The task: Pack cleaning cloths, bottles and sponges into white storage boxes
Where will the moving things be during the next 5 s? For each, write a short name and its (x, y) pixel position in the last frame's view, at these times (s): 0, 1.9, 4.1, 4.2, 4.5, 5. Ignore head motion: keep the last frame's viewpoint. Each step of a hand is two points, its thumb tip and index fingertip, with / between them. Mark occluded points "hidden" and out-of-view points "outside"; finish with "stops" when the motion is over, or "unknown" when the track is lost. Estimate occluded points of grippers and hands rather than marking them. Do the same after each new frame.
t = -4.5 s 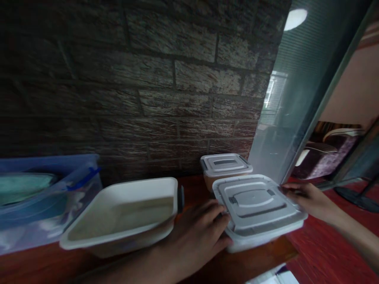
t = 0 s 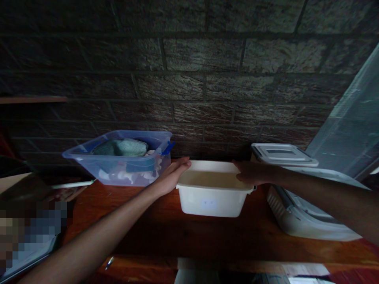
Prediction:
open white storage box: (213, 188) (197, 192) stops
teal cleaning cloth: (121, 148) (121, 148) (195, 168) (189, 168) (186, 171) (191, 157)
right hand: (239, 178)/(231, 165) (227, 163)/(224, 152) (217, 146)/(212, 148) (214, 142)/(209, 143) (203, 153)/(194, 137) (224, 122)/(220, 127)

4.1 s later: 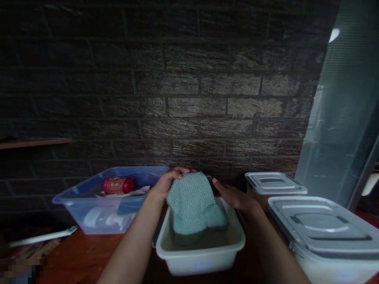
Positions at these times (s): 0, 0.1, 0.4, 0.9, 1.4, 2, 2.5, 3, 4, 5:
teal cleaning cloth: (194, 205) (188, 205) (186, 209) (193, 192) (205, 176) (202, 177) (199, 177) (200, 176) (198, 174) (194, 175)
left hand: (179, 179)/(186, 176) (174, 179)/(182, 175) (168, 183)/(167, 186) (168, 161)/(168, 158) (175, 157)/(177, 159) (171, 156)/(173, 149) (165, 153)/(163, 153) (165, 153)/(163, 155) (160, 151)/(161, 154) (158, 148)/(158, 152)
right hand: (214, 181)/(209, 181) (211, 178)/(206, 177) (202, 190)/(193, 174) (218, 160)/(215, 163) (233, 146)/(231, 152) (234, 149)/(235, 153) (231, 148)/(229, 154) (233, 147)/(230, 153) (232, 147)/(232, 157) (229, 146)/(231, 158)

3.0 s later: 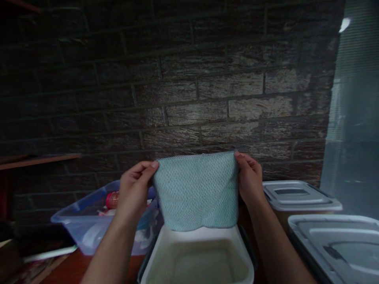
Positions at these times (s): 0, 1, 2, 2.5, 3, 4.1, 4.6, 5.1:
teal cleaning cloth: (198, 191) (196, 188) (191, 188) (194, 190) (199, 192) (202, 192) (196, 186) (198, 186)
left hand: (159, 165)/(159, 166) (153, 162)/(155, 166) (151, 160)/(153, 164) (153, 160)/(154, 165) (158, 165)/(161, 171) (163, 166)/(165, 171) (153, 161)/(154, 160) (154, 161)/(155, 162)
right hand: (237, 153)/(235, 161) (237, 154)/(238, 166) (232, 153)/(236, 167) (233, 154)/(236, 167) (238, 156)/(240, 164) stops

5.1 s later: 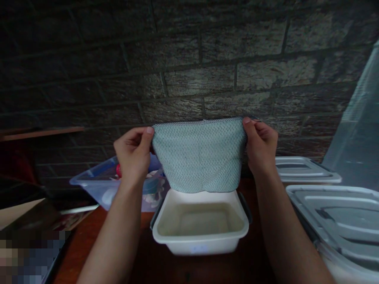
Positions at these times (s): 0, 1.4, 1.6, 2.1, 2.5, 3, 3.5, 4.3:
teal cleaning cloth: (200, 155) (204, 196) (201, 189) (196, 189) (187, 169) (199, 160) (193, 165) (194, 163)
left hand: (153, 130)/(154, 132) (195, 150)/(195, 160) (187, 150)/(189, 154) (175, 145)/(177, 152) (153, 132)/(156, 141) (151, 131)/(151, 143) (143, 129)/(147, 139) (143, 129)/(147, 137)
right hand: (246, 119)/(247, 134) (199, 173)/(183, 180) (204, 156)/(195, 154) (194, 171)/(200, 175) (218, 138)/(216, 144) (236, 125)/(235, 130) (234, 126)/(234, 125) (239, 122)/(236, 136)

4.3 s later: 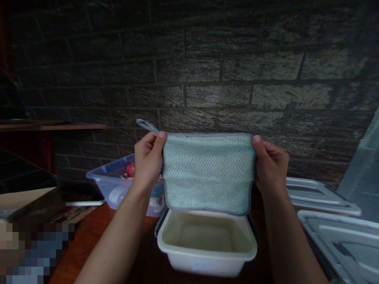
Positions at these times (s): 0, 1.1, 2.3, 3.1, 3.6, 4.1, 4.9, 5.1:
teal cleaning cloth: (208, 173) (211, 175) (213, 180) (240, 191) (241, 189) (235, 183) (206, 164) (207, 167)
left hand: (165, 135)/(167, 143) (167, 135)/(164, 149) (184, 143)/(182, 144) (216, 198)/(225, 174) (216, 213)/(229, 176) (203, 172)/(209, 164) (182, 147)/(178, 137) (181, 148)/(179, 143)
right hand: (256, 139)/(250, 152) (257, 139)/(252, 151) (257, 139)/(255, 150) (261, 144)/(262, 144) (261, 142)/(259, 143) (259, 145)/(259, 145) (232, 155)/(250, 133) (234, 156)/(239, 142)

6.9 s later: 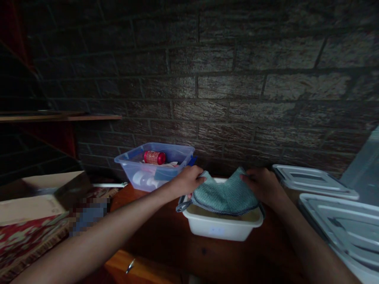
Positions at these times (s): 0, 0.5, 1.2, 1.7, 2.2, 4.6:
teal cleaning cloth: (224, 196) (217, 203) (217, 215) (221, 226) (226, 239) (225, 230)
left hand: (207, 179)/(200, 185) (208, 188)/(205, 190) (208, 210)/(212, 210) unknown
right hand: (243, 176)/(249, 185) (232, 189)/(231, 190) (228, 210)/(226, 208) unknown

